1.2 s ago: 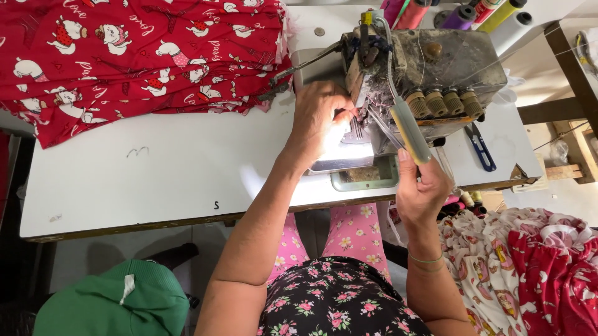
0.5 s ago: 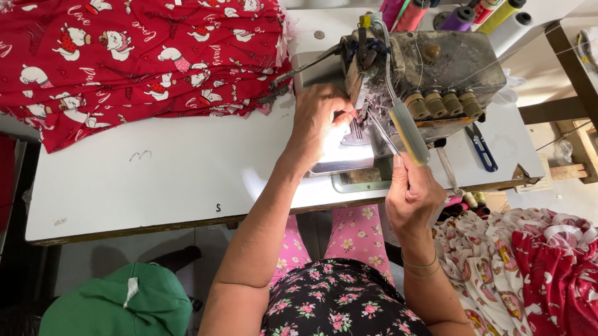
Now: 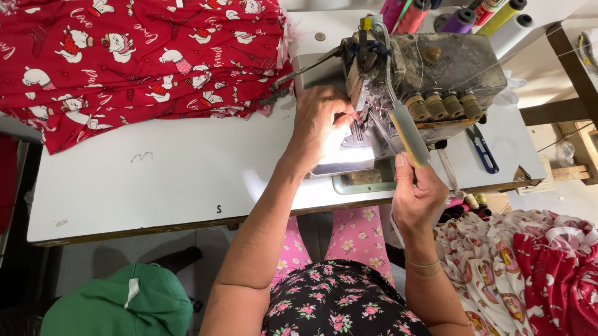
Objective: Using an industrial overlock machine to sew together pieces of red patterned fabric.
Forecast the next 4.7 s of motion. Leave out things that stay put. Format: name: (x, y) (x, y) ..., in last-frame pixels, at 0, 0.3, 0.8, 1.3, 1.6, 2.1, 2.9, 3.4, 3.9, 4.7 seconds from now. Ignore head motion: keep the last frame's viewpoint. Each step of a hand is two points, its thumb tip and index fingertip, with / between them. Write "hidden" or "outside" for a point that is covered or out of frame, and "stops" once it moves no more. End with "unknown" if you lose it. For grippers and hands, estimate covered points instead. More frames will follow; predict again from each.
metal tweezers: (386, 137) (384, 135) (386, 134) (386, 131) (388, 134) (442, 190) (460, 157) (470, 164) stops
overlock machine presser foot arm: (306, 68) (306, 68) (306, 68) (306, 68) (306, 68) (306, 68) (302, 69) (300, 70) (321, 80) (340, 106)
left hand: (351, 117)/(352, 117) (351, 117)/(351, 116) (349, 117)/(350, 116) (347, 119)/(351, 121) (339, 118)/(347, 121) (338, 125)/(346, 126) (337, 99)/(328, 90) (307, 86)/(311, 80) (316, 107)/(308, 111) (340, 123)/(332, 81)
right hand: (403, 159)/(398, 160) (402, 155)/(397, 156) (399, 147)/(394, 151) (402, 147)/(396, 161) (411, 156)/(407, 172) (454, 212)/(454, 204) (459, 165)/(470, 165) (526, 172)/(521, 174) (333, 58)/(354, 43) (354, 87)/(358, 54)

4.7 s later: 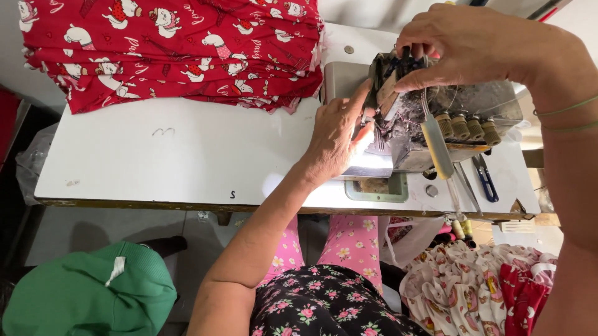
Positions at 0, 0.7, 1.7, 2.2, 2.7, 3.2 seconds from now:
overlock machine presser foot arm: (365, 112) (365, 114) (380, 118) stops
left hand: (366, 127)/(370, 85) (353, 138)/(361, 88) (348, 134)/(350, 118) (328, 69)/(341, 57) (314, 28)/(314, 32) (324, 27)/(321, 35)
right hand: (397, 90)/(402, 63) (392, 89)/(412, 69) (388, 92)/(421, 73) (405, 118)/(393, 36) (366, 278)/(357, 263) (368, 301)/(362, 283)

